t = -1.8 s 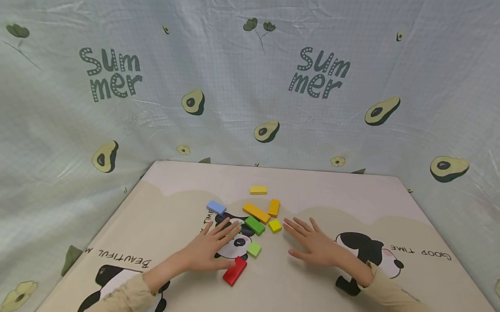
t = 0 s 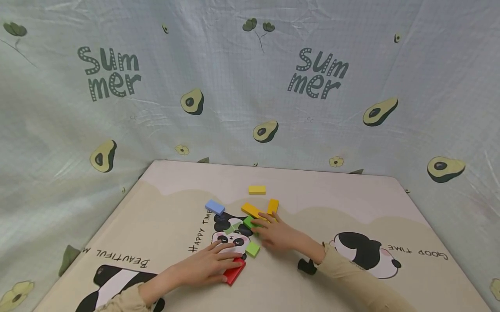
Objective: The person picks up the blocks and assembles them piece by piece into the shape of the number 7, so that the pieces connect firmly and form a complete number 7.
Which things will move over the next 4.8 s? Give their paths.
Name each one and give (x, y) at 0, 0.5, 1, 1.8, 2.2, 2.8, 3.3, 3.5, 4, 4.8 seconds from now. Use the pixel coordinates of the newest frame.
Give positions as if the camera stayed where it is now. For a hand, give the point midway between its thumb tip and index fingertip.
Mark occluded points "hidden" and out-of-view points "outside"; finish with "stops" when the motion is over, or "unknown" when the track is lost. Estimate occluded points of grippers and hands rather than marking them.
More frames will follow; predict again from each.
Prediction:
green rectangular block: (250, 223) (252, 224) (251, 225) (252, 226) (255, 230) (268, 240) (278, 244) (282, 246) (293, 254) (298, 263)
right hand: (253, 236) (251, 229) (251, 231) (252, 231) (254, 234) (262, 241) (271, 244) (275, 245) (287, 254) (290, 263)

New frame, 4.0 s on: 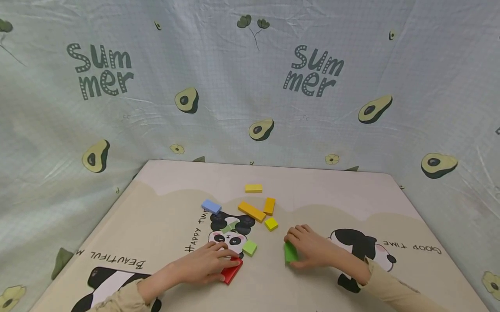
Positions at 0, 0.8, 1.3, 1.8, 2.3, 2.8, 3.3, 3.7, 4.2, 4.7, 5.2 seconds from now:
green rectangular block: (290, 252) (295, 262) stops
red rectangular block: (231, 271) (231, 271) (231, 271) (231, 271) (231, 271) (231, 271) (230, 271) (230, 271) (231, 271) (234, 265) (243, 262)
left hand: (231, 271) (231, 271) (231, 271) (231, 272) (230, 272) (229, 273) (229, 271) (229, 271) (230, 270) (231, 264) (241, 262)
right hand: (284, 252) (287, 262) (287, 266) (291, 267) stops

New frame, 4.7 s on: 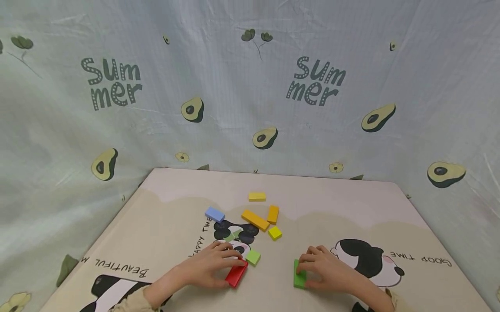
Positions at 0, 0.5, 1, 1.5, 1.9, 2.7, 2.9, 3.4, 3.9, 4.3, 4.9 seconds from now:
red rectangular block: (237, 274) (246, 271) (261, 258) (276, 251) (286, 246) (296, 245) (298, 246) stops
left hand: (234, 273) (244, 270) (259, 259) (273, 252) (283, 248) (293, 247) (296, 248) (298, 251) stops

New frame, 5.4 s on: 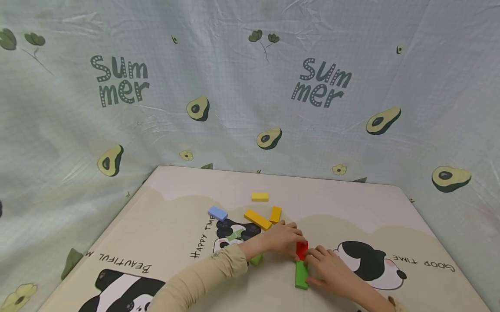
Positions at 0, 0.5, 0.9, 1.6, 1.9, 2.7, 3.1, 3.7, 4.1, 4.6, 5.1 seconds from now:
left hand: (299, 252) (298, 252) (297, 251) (280, 236) (273, 230) (263, 221) stops

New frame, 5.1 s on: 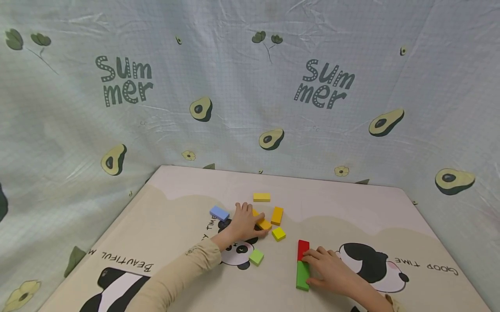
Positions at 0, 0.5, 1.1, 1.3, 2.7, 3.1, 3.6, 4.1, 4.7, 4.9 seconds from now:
long orange-yellow block: (262, 220) (263, 222) (265, 221) (267, 221) (298, 221) (301, 222) (302, 225) stops
left hand: (263, 223) (262, 224) (262, 224) (264, 223) (294, 224) (297, 226) (298, 229) stops

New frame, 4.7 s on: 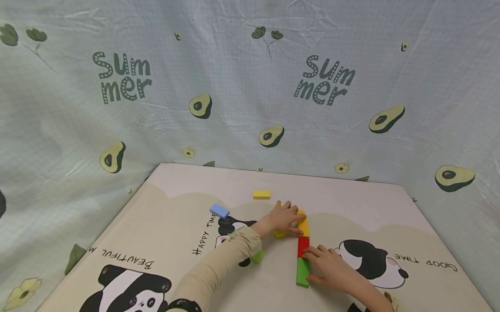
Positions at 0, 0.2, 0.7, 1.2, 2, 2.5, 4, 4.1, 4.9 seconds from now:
left hand: (301, 226) (301, 227) (302, 227) (302, 227) (300, 225) (300, 226) (289, 225) (287, 225) (275, 225)
right hand: (300, 269) (300, 269) (301, 269) (301, 268) (301, 250) stops

